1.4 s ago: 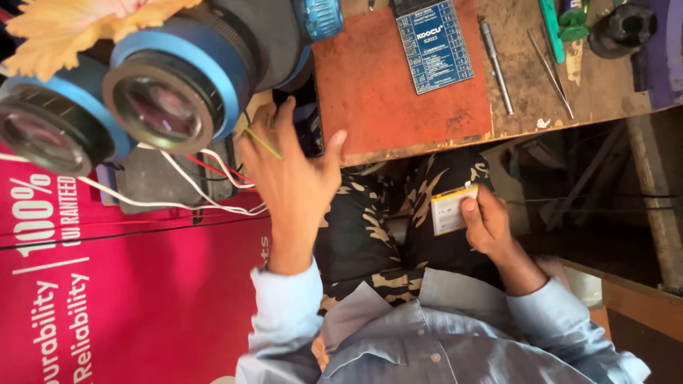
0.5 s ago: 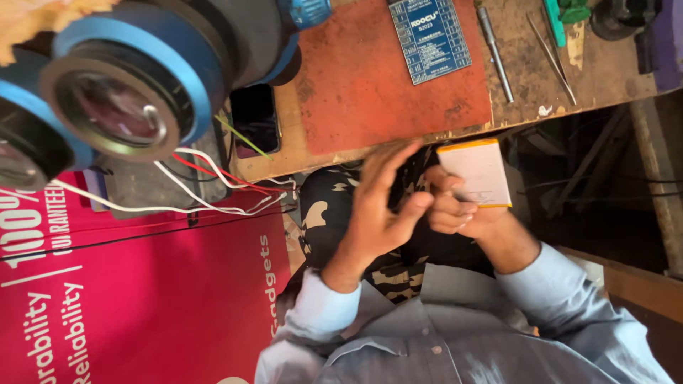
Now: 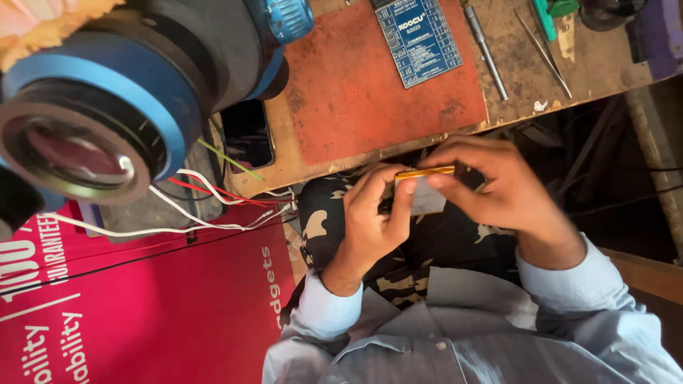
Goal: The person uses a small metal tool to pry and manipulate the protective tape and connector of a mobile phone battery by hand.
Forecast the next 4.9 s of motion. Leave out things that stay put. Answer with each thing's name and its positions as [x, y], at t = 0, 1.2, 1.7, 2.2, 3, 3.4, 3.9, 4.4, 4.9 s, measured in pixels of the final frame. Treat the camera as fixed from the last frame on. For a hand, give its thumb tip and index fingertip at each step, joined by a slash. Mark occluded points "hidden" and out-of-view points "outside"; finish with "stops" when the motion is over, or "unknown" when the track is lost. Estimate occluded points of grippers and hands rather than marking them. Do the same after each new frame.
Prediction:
white phone battery with yellow tape: [425, 190] [403, 186] [412, 190] [408, 184] [431, 184] [429, 189] [422, 200] [432, 201] [428, 208]
left hand: [411, 183]/[406, 174] [415, 194]/[417, 188] [423, 194]/[415, 198] [417, 191]/[415, 183] [419, 191]/[411, 195] [428, 195]/[409, 205] [416, 202]/[407, 207] [434, 214]/[417, 221] [420, 189]/[417, 185]
right hand: [440, 181]/[434, 169] [435, 178]/[431, 179] [439, 184]/[437, 186] [435, 182]/[439, 175] [440, 192]/[451, 183] [442, 180]/[450, 175] [447, 201]/[450, 198] [450, 202]/[461, 190] [446, 188]/[445, 180]

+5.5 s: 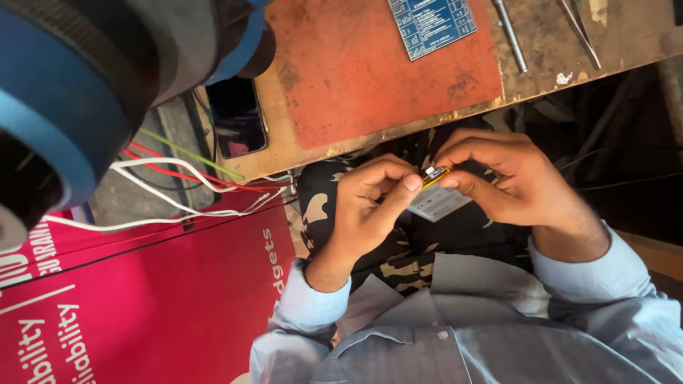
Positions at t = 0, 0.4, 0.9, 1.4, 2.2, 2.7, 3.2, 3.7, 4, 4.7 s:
white phone battery with yellow tape: [438, 196] [439, 197] [445, 207] [448, 194] [386, 151] [391, 90] [400, 106] stops
silver precision knife: [510, 32] [510, 32] [510, 32] [510, 32] [510, 32] [529, 49] [548, 66] [479, 121] [473, 125] [487, 128]
left hand: [416, 179]/[420, 182] [411, 179]/[418, 185] [420, 186]/[425, 189] [421, 182]/[423, 176] [361, 118]/[368, 113] [418, 44]/[407, 23] [416, 122]/[385, 62] [414, 123]/[386, 75] stops
right hand: [444, 182]/[440, 169] [448, 175]/[438, 166] [439, 186]/[435, 173] [447, 164]/[444, 155] [516, 64]/[536, 51] [508, 45]/[513, 34] [524, 26]/[518, 19] [420, 85]/[417, 67] [413, 99]/[411, 80] [431, 104]/[432, 95]

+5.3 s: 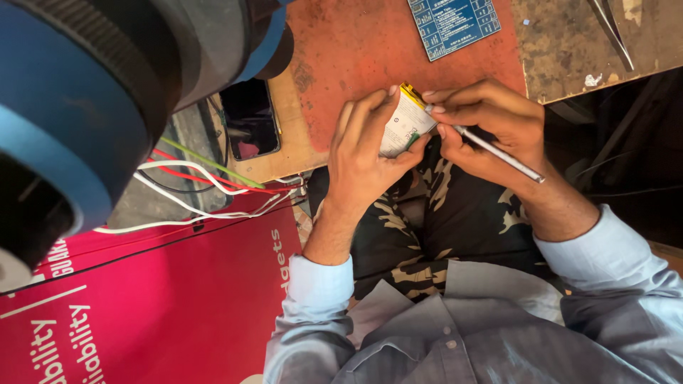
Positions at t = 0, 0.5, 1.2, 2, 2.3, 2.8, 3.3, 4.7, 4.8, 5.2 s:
white phone battery with yellow tape: [403, 122] [403, 121] [404, 122] [404, 121] [411, 130] [415, 140] [442, 134] [408, 187] stops
silver precision knife: [487, 145] [485, 146] [482, 145] [473, 152] [479, 126] [481, 140] [477, 155] [564, 197] [569, 195] [570, 160]
left hand: [421, 133]/[395, 86] [419, 134]/[395, 85] [421, 135]/[395, 88] [420, 134]/[396, 87] [426, 138]/[399, 95] [427, 147]/[412, 109] [434, 151]/[437, 124] [413, 178]/[413, 160] [414, 180]/[415, 159] [420, 185]/[424, 167]
right hand: [417, 112]/[416, 99] [414, 114]/[413, 100] [429, 121]/[425, 106] [418, 117]/[414, 108] [442, 93]/[436, 78] [416, 109]/[421, 90] [445, 123]/[465, 118] [490, 169]/[492, 156] [496, 169]/[494, 155] [516, 148]/[503, 156]

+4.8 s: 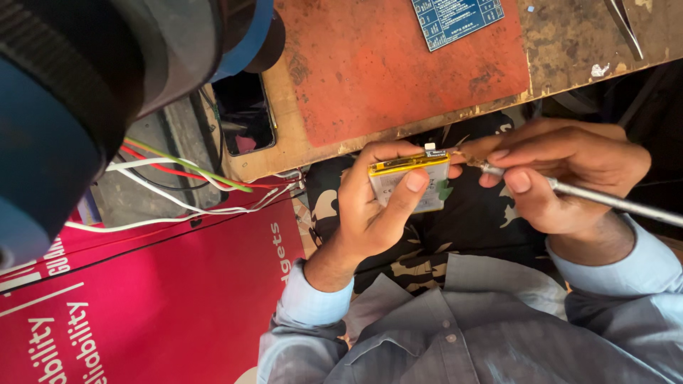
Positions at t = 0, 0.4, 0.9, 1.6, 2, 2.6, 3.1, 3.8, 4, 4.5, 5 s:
white phone battery with yellow tape: [411, 185] [414, 188] [409, 192] [414, 187] [419, 190] [362, 174] [427, 183] [420, 189] [421, 189] [423, 184] [427, 189]
silver precision knife: [582, 193] [582, 156] [565, 127] [577, 125] [586, 151] [617, 182] [623, 164] [587, 174] [587, 175] [588, 145] [594, 135]
left hand: [417, 175]/[418, 154] [424, 181]/[427, 162] [418, 177]/[422, 173] [431, 181]/[427, 172] [437, 187]/[426, 179] [387, 157]/[381, 150] [436, 163]/[437, 159] [440, 182]/[435, 160] [439, 182]/[434, 160] [442, 178]/[433, 158] [444, 175]/[437, 160]
right hand: [504, 165]/[502, 150] [524, 143]/[510, 150] [509, 141]/[493, 156] [510, 140]/[495, 155] [522, 149]/[507, 160] [599, 161]/[572, 171] [559, 136]/[525, 123] [517, 165]/[514, 158] [512, 165]/[509, 160] [508, 156]/[500, 153] [510, 160]/[500, 155]

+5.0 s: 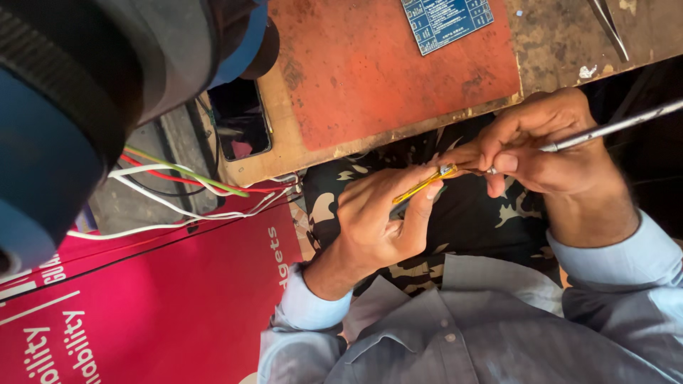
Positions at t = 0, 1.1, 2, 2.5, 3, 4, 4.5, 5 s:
white phone battery with yellow tape: [419, 192] [401, 196] [398, 193] [386, 152] [394, 113] [398, 113] [399, 114] [403, 114]
silver precision knife: [582, 137] [569, 213] [513, 222] [571, 152] [520, 5] stops
metal tweezers: [610, 28] [610, 28] [610, 28] [610, 28] [571, 53] [512, 90] [463, 58] [455, 85]
left hand: [436, 178]/[429, 164] [421, 183]/[415, 158] [417, 168]/[408, 155] [386, 116]/[376, 114] [386, 66]/[378, 64] [389, 74]/[378, 69] [387, 70]/[380, 68] [378, 72]/[377, 65]
right hand: [501, 162]/[491, 158] [483, 191]/[486, 178] [448, 175]/[464, 174] [464, 112]/[479, 106] unknown

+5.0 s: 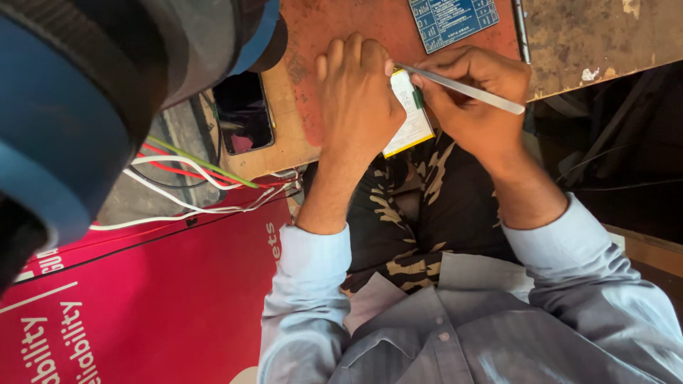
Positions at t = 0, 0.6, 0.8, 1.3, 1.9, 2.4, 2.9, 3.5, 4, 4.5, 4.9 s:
white phone battery with yellow tape: [407, 114] [406, 111] [407, 111] [407, 110] [408, 108] [406, 110] [410, 111] [411, 109] [409, 124] [425, 179] [434, 176]
metal tweezers: [462, 89] [455, 98] [453, 96] [457, 93] [463, 93] [512, 80] [576, 65] [496, 102] [513, 81] [530, 60] [544, 42]
left hand: [383, 71]/[381, 65] [380, 79]/[383, 69] [382, 80]/[386, 66] [376, 90]/[383, 66] [378, 94]/[384, 69] [379, 84]/[383, 67] [397, 69]/[393, 64] [385, 69]/[385, 62] [381, 89]/[379, 82] [411, 138]/[405, 128] [398, 161]/[398, 155]
right hand: [419, 73]/[433, 77] [415, 68]/[433, 71] [415, 68]/[432, 67] [422, 59]/[429, 61] [442, 62]/[436, 59] [474, 43]/[479, 43] [537, 45]/[538, 31] [450, 64]/[458, 61] unknown

